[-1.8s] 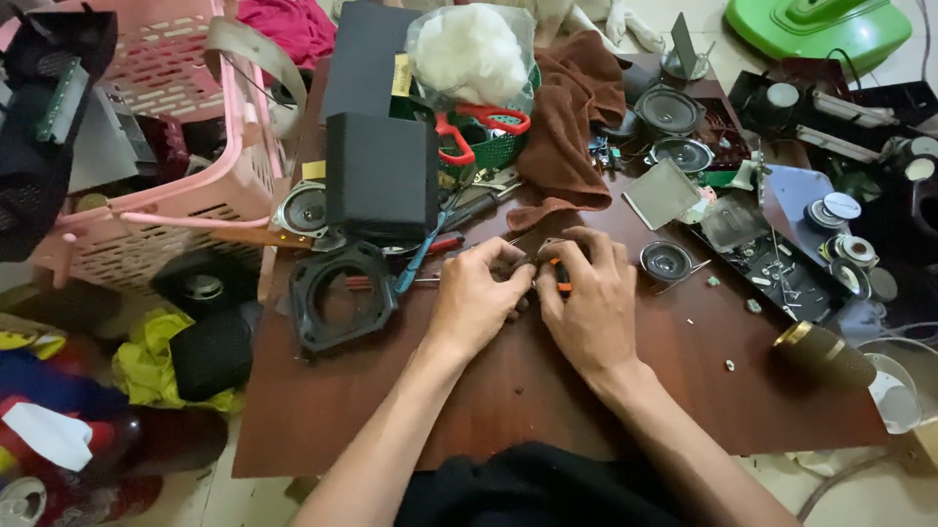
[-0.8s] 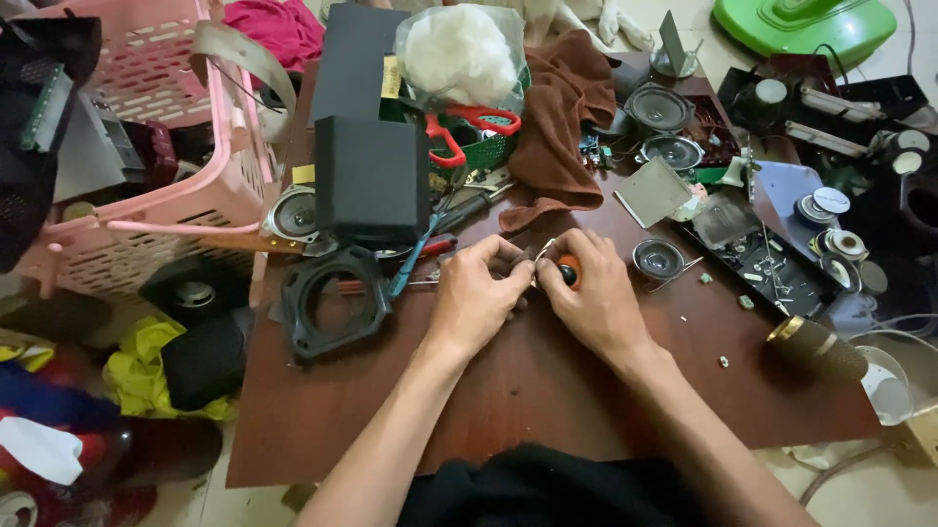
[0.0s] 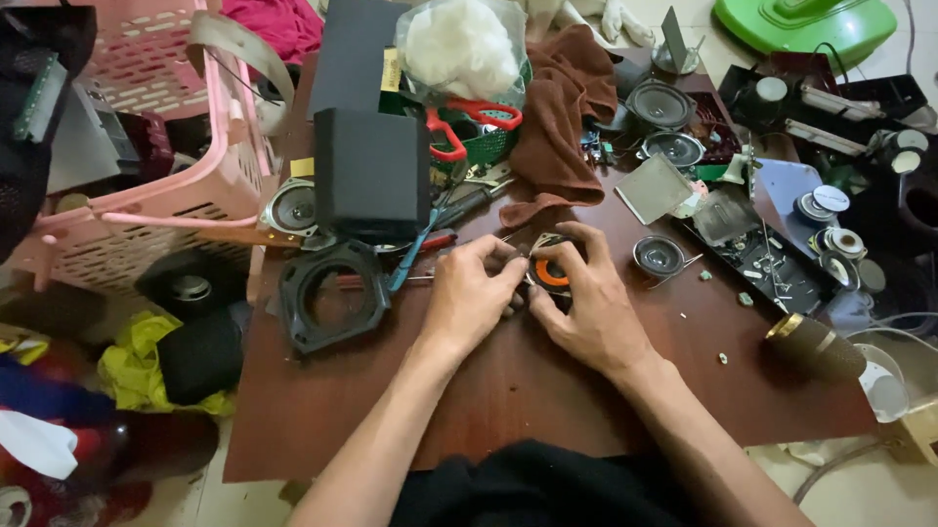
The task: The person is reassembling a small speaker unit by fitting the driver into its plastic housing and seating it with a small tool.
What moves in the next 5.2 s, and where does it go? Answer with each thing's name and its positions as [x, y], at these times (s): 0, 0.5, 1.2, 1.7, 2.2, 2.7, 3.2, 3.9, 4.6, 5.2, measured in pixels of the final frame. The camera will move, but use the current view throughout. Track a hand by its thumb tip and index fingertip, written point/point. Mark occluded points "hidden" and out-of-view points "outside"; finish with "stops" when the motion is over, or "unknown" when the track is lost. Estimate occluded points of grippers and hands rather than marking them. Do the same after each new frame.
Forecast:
small grey metal blade: [520, 255] [514, 255] [502, 247] [511, 253] [522, 263] [516, 266] [517, 268] [514, 258] [516, 257] [526, 260]
left hand: [526, 260]/[527, 263] [508, 252]/[528, 246] [511, 254]/[519, 246] [521, 259]/[524, 253] [523, 264]/[526, 266] [519, 271]/[520, 279] [521, 272]/[517, 279] [512, 263]/[521, 263] [510, 264]/[520, 256] [530, 261]/[528, 263]
right hand: [532, 290]/[535, 254] [528, 289]/[539, 253] [529, 280]/[531, 265] [532, 274]/[539, 252] [537, 275]/[549, 235] [535, 279]/[542, 239] [536, 280]/[541, 245] [539, 276]/[535, 251] [547, 260]/[540, 246] [548, 264]/[557, 240]

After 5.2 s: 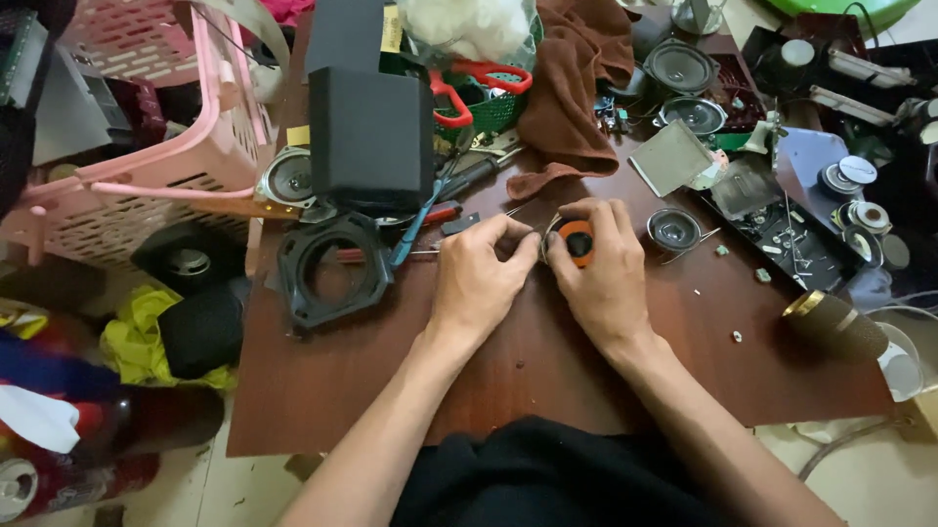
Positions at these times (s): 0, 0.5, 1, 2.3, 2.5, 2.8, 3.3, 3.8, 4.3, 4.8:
right hand: [556, 238]/[566, 213] [555, 240]/[571, 218] [557, 236]/[576, 222] [562, 235]/[576, 222] [562, 233]/[558, 205] [562, 249]/[568, 223] [556, 256]/[563, 248] [560, 244]/[564, 214] [568, 231]/[570, 223] [570, 227]/[573, 222]

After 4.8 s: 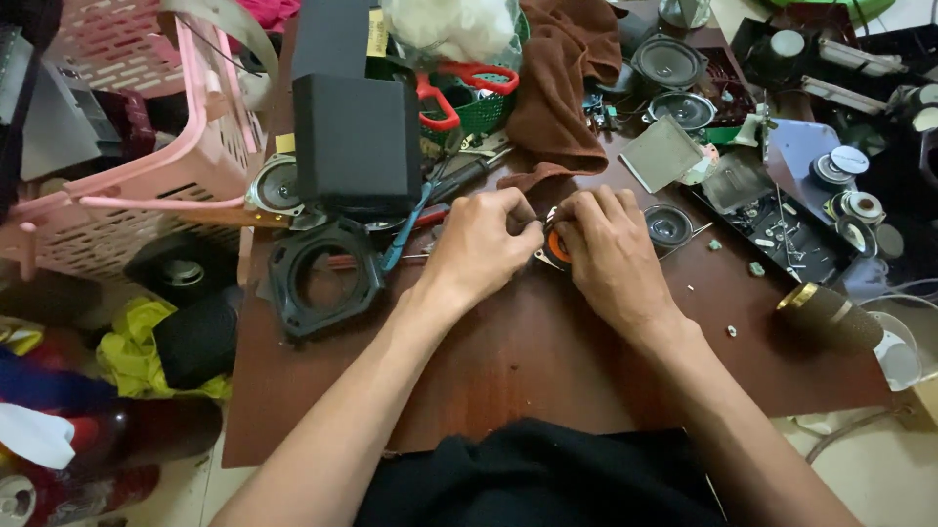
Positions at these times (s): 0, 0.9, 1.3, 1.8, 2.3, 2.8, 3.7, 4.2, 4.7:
small grey metal blade: [539, 222] [536, 243] [538, 231] [537, 239] [536, 243] [534, 241] [536, 242] [534, 241] [539, 251]
left hand: [540, 224]/[538, 230] [535, 247]/[533, 256] [535, 230]/[536, 232] [536, 238]/[534, 242] [538, 249]/[536, 254] [531, 244]/[531, 246] [535, 250]/[535, 255] [541, 253]/[537, 260] [548, 264]/[547, 267]
right hand: [562, 226]/[565, 221] [558, 227]/[561, 224] [559, 227]/[562, 219] [559, 227]/[563, 221] [563, 226]/[569, 221] [566, 230]/[575, 224] [553, 248]/[548, 231] [556, 239]/[554, 226] [571, 236]/[555, 221]

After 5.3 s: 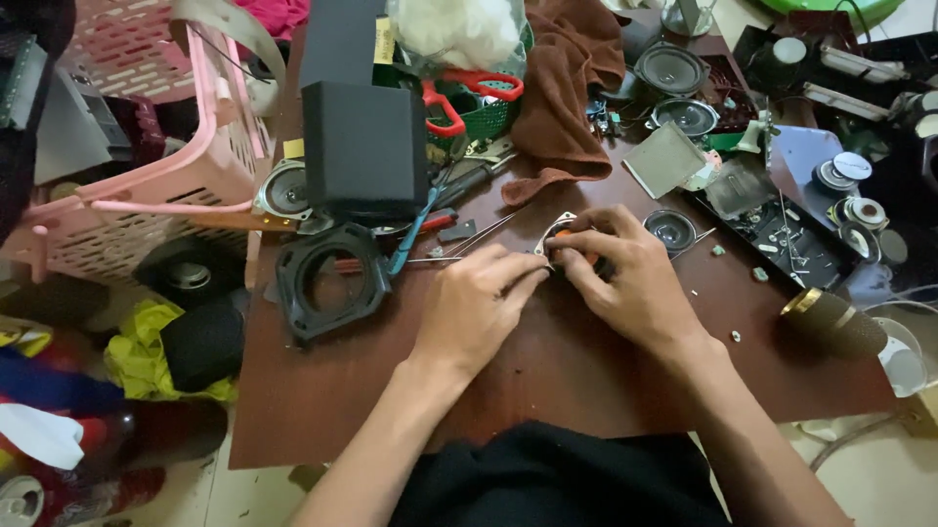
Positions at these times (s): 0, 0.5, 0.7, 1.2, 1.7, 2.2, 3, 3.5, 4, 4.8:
small grey metal blade: [548, 266] [524, 249] [521, 249] [516, 248] [517, 236] [526, 235] [527, 249] stops
left hand: [541, 271]/[546, 269] [520, 259]/[524, 249] [516, 257]/[520, 250] [509, 256]/[512, 252] [508, 243]/[514, 241] [524, 241]/[526, 241] [529, 249]/[523, 258] [526, 249]/[523, 253] [527, 256]/[519, 260] [522, 258]/[518, 261]
right hand: [568, 258]/[551, 243] [554, 246]/[561, 224] [552, 251]/[545, 219] [532, 265]/[545, 231] [523, 272]/[542, 236] [534, 265]/[540, 239] [533, 270]/[542, 251] [533, 270]/[540, 250] [531, 273]/[539, 252] [526, 276]/[539, 252]

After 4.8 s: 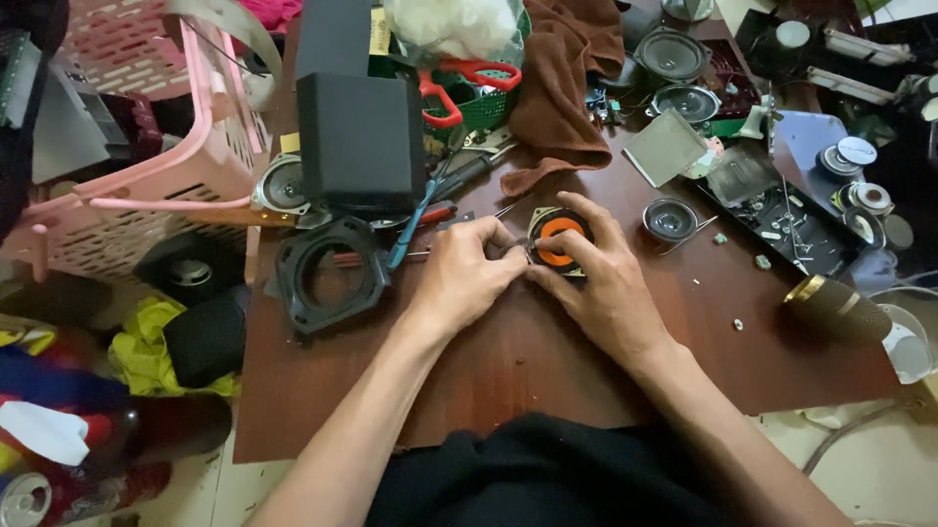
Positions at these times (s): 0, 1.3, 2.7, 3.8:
right hand: [526, 269]/[539, 245] [536, 257]/[545, 214] [542, 248]/[551, 238] [538, 274]/[568, 208]

